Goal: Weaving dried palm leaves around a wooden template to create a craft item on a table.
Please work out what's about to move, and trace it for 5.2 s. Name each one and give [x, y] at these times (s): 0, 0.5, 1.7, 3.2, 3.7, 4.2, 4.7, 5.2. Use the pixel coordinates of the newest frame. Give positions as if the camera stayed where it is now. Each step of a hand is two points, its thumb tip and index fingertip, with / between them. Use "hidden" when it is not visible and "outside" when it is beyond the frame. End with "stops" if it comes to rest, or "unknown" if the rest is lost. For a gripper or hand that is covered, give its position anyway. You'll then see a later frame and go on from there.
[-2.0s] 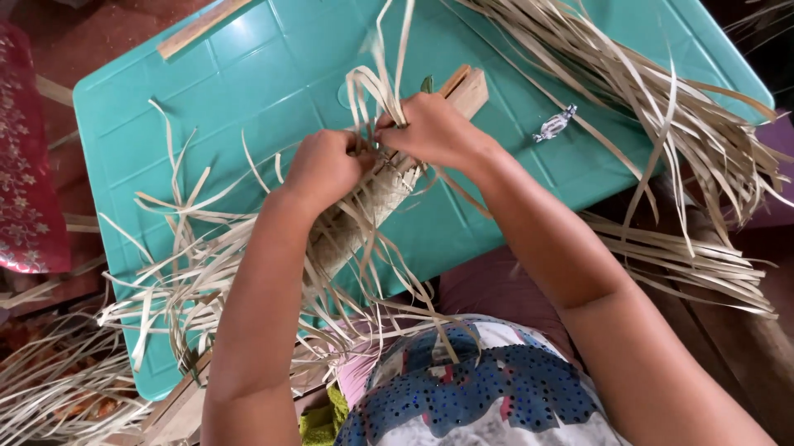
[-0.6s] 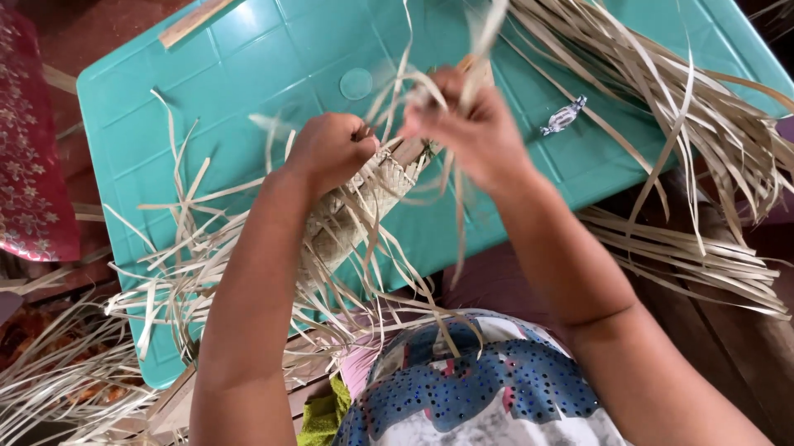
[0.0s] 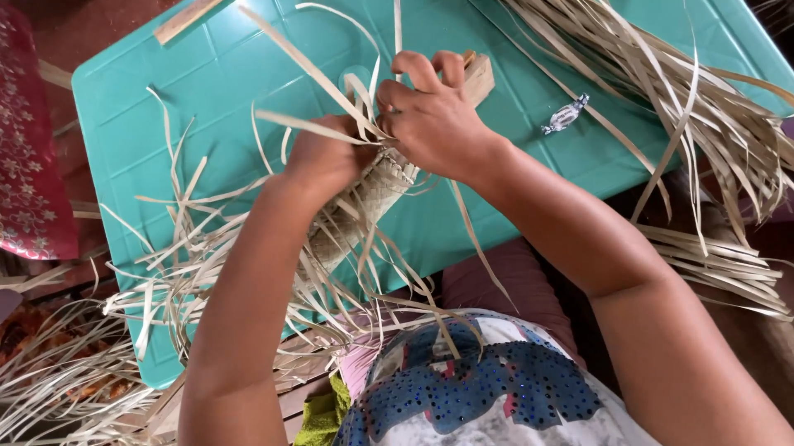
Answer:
woven palm leaf piece on wooden template: [347, 217] [346, 214] [300, 243] [322, 218] [321, 219] [323, 219] [332, 221] [337, 221]
left hand: [376, 143]/[369, 151] [386, 136]/[378, 145] [148, 123]/[176, 172] [314, 154]/[316, 156] [308, 152]/[315, 156] [310, 156]/[316, 159] [360, 157]/[337, 168] [366, 154]/[337, 167]

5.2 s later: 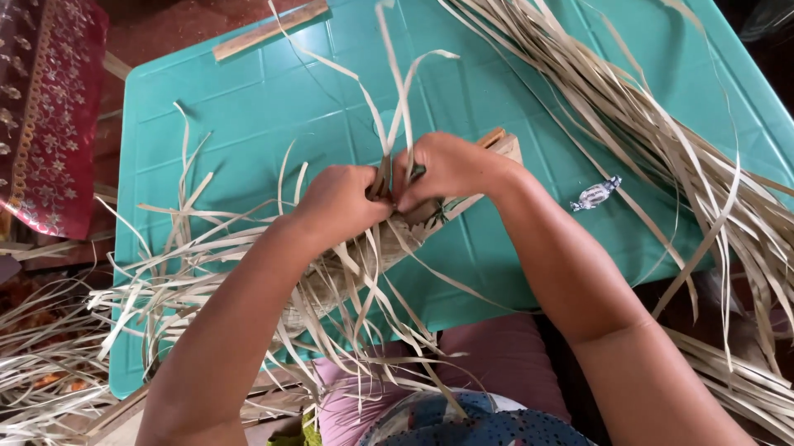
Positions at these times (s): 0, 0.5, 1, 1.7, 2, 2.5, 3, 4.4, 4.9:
left hand: [389, 203]/[357, 210] [401, 200]/[369, 208] [417, 163]/[404, 158] [394, 196]/[394, 191] [381, 197]/[385, 177] [359, 189]/[365, 176] [236, 137]/[251, 169] [380, 182]/[370, 186] [375, 187]/[370, 191]
right hand: [392, 210]/[401, 199] [378, 201]/[407, 189] [389, 199]/[431, 193] [388, 206]/[401, 204] [389, 196]/[400, 199] [392, 199]/[395, 200] [396, 188]/[401, 204] [397, 203]/[396, 201] [395, 201]/[393, 199]

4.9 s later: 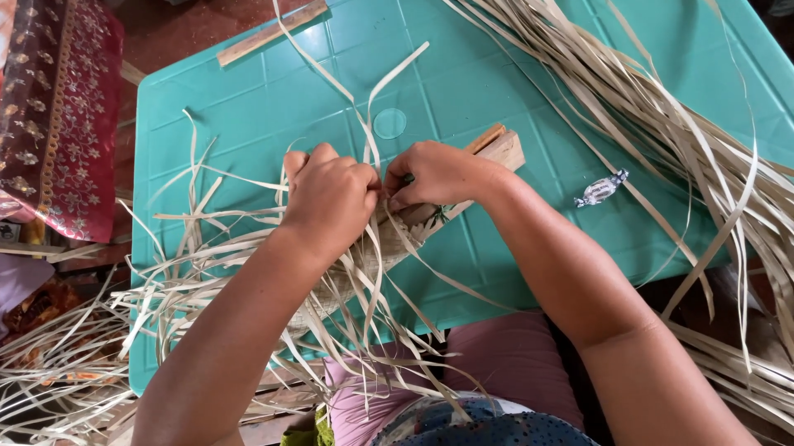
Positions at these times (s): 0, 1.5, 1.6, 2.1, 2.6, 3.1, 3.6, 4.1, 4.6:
left hand: [370, 189]/[365, 193] [378, 201]/[372, 209] [377, 209]/[370, 217] [376, 200]/[357, 208] [377, 206]/[363, 203] [379, 193]/[368, 191] [325, 191]/[322, 188] [374, 192]/[364, 195] [381, 191]/[357, 205]
right hand: [388, 203]/[388, 201] [393, 194]/[389, 201] [394, 195]/[388, 201] [390, 195]/[394, 201] [391, 196]/[393, 199] [392, 198]/[392, 197] [393, 195]/[394, 197] [389, 195]/[395, 194] [388, 191]/[413, 195]

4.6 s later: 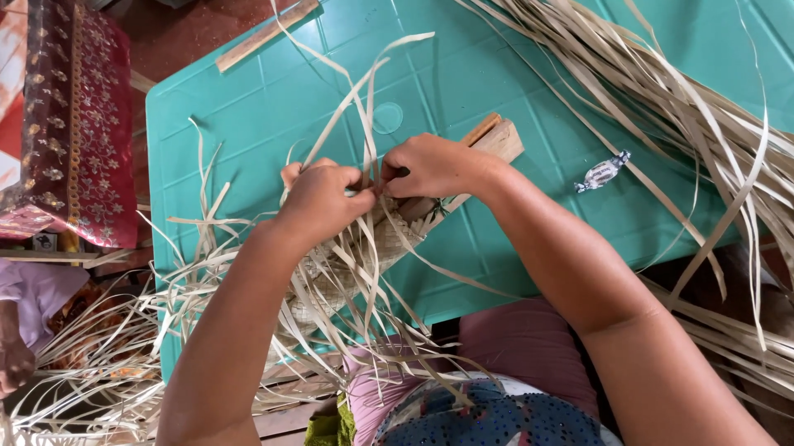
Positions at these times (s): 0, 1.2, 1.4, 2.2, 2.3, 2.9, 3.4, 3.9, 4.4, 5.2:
woven palm leaf piece on wooden template: [347, 258] [353, 257] [354, 255] [350, 256] [350, 257] [349, 258] [331, 267] [324, 277] stops
left hand: [376, 189]/[355, 203] [381, 189]/[375, 193] [373, 193]/[370, 202] [361, 204]/[356, 197] [364, 201]/[347, 191] [370, 189]/[359, 193] [376, 195]/[363, 207] [376, 194]/[355, 211] [375, 198]/[361, 210] [346, 203]/[352, 207]
right hand: [380, 190]/[405, 192] [391, 192]/[405, 196] [391, 192]/[395, 198] [387, 189]/[390, 193] [387, 189]/[389, 191] [383, 187]/[391, 192] [389, 179]/[390, 170] [389, 212]/[392, 206] [370, 184]/[388, 188] [377, 216]/[392, 187]

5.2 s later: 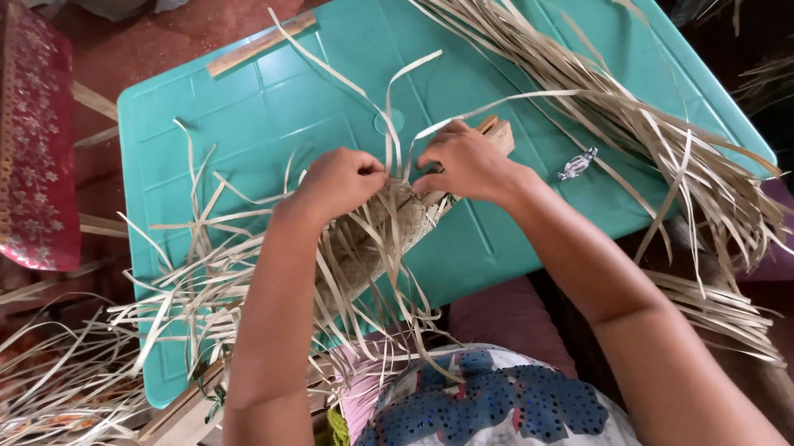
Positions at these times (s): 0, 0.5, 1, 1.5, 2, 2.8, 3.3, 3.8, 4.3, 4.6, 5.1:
woven palm leaf piece on wooden template: [360, 250] [362, 242] [364, 238] [361, 239] [356, 243] [356, 242] [365, 244] [376, 236] [377, 240] [375, 235] [372, 231]
right hand: [410, 193]/[418, 169] [402, 181]/[400, 177] [403, 175]/[400, 171] [410, 134]/[424, 132] [386, 158]/[389, 158] [408, 217]/[400, 210] [401, 215]/[404, 205] [411, 167]/[402, 173] [411, 146]/[419, 156] [391, 147]/[398, 154] [400, 208]/[409, 197]

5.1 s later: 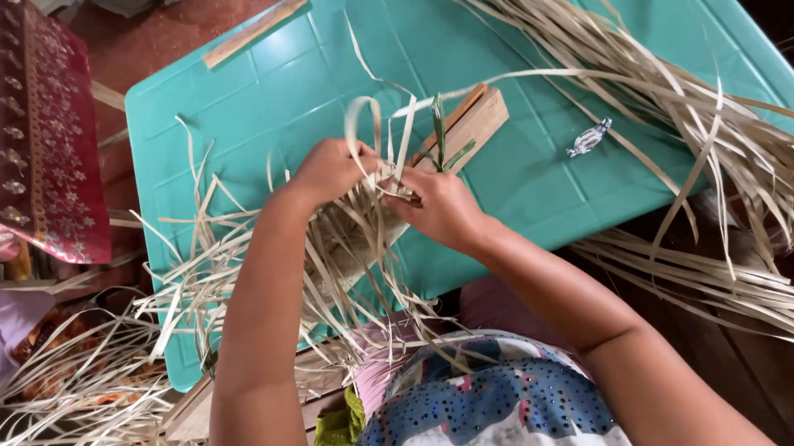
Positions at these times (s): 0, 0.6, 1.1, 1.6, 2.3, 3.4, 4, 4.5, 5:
left hand: [378, 164]/[376, 169] [381, 167]/[374, 180] [383, 167]/[371, 183] [394, 143]/[382, 145] [300, 22]/[298, 51] [387, 140]/[369, 157] [397, 133]/[389, 137] [257, 122]/[247, 133] [341, 147]/[341, 139]
right hand: [386, 200]/[395, 188] [397, 173]/[397, 148] [399, 156]/[402, 139] unknown

